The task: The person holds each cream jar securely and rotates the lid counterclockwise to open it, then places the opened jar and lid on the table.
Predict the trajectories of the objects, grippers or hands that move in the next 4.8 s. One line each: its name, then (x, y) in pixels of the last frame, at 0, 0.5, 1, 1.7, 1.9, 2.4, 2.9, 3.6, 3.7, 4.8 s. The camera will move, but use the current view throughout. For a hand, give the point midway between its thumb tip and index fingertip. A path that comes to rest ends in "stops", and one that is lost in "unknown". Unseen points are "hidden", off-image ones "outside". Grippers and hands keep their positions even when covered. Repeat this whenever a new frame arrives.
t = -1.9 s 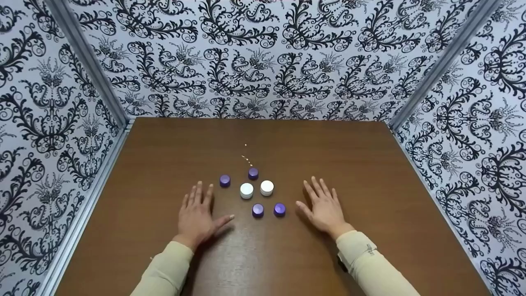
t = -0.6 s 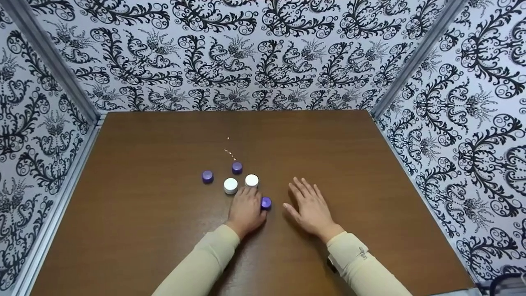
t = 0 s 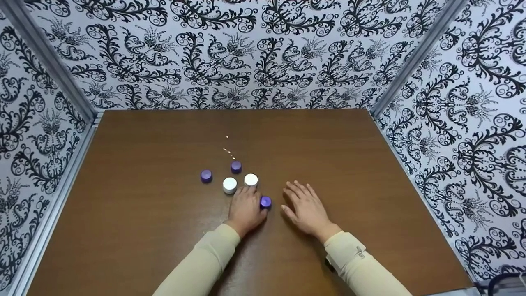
purple jar lid with white liner: (265, 201) (268, 202) (271, 204) (272, 207) stops
left hand: (263, 206) (265, 207) (268, 209) (268, 212) stops
right hand: (285, 200) (279, 205) (277, 209) (275, 211) stops

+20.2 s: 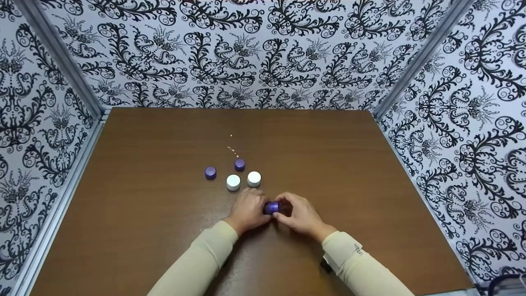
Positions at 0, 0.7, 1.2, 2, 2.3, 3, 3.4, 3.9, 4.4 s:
purple jar lid with white liner: (276, 207) (283, 205) (283, 206) (285, 207) stops
right hand: (276, 211) (282, 208) (283, 209) (286, 209) (289, 210) stops

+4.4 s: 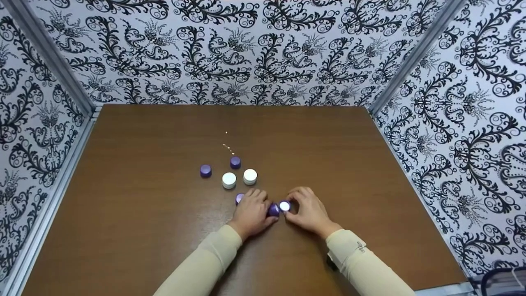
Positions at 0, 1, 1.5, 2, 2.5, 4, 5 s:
left hand: (274, 214) (275, 215) (275, 216) (275, 216) (275, 216) (254, 179) (253, 182)

